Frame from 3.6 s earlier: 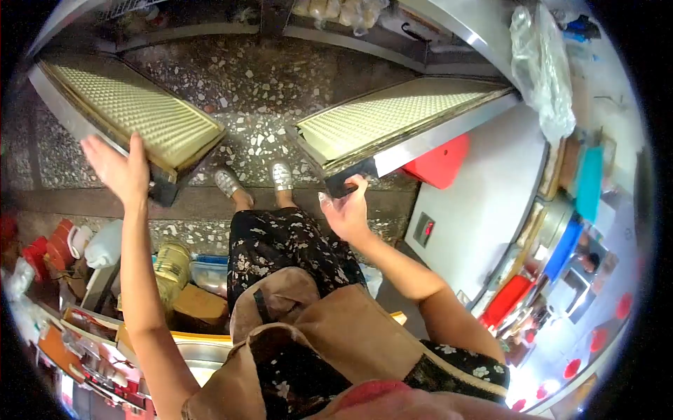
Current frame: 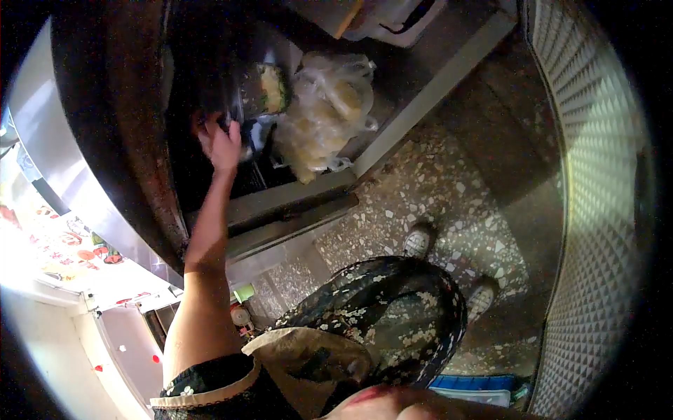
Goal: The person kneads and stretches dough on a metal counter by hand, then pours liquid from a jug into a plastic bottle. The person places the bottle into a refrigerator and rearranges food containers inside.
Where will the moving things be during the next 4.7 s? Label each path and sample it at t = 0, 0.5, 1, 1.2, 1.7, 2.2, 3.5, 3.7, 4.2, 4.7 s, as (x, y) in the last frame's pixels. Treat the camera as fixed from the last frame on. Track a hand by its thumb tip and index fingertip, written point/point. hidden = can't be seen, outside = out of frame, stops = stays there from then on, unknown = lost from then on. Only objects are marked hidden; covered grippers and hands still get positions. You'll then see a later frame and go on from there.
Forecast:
stack of clear plastic food containers: hidden hidden (250, 91) (256, 90) (236, 96) (233, 87) outside outside outside outside

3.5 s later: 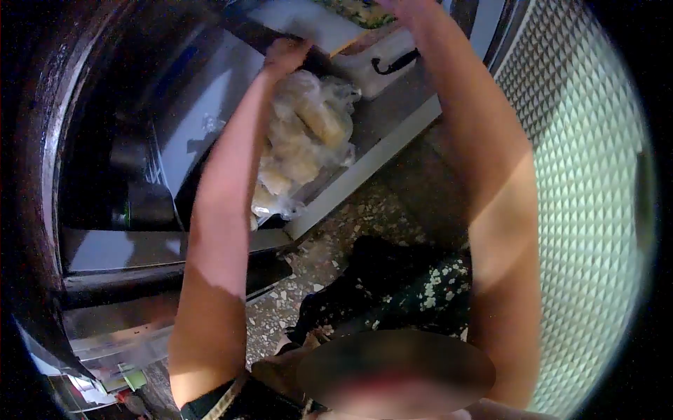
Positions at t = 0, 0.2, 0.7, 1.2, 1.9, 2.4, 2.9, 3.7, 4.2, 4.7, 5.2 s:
stack of clear plastic food containers: (352, 8) (362, 6) outside outside (442, 6) (361, 26) (192, 78) (203, 91) stops
white board with wooden edge: (310, 23) (310, 23) (310, 23) (310, 23) (310, 23) (310, 23) (310, 23) outside outside outside outside
plastic tub of meat with black handle: (373, 63) (373, 63) (373, 63) (373, 63) (373, 63) (373, 63) (373, 63) (373, 63) (351, 30) (358, 49) (364, 47)
left hand: (314, 44)/(306, 47) (338, 41)/(321, 41) (361, 48)/(376, 27) (358, 48)/(363, 31) outside (229, 5)/(230, 16) (120, 115)/(130, 98) (362, 88)/(355, 56) (367, 79)/(365, 76) (391, 113)/(386, 105) (392, 111)/(385, 92)
right hand: outside outside outside outside (475, 44)/(480, 44) (458, 64)/(447, 48) (242, 46)/(245, 40) outside outside (443, 0)/outside (446, 15)/(451, 25)

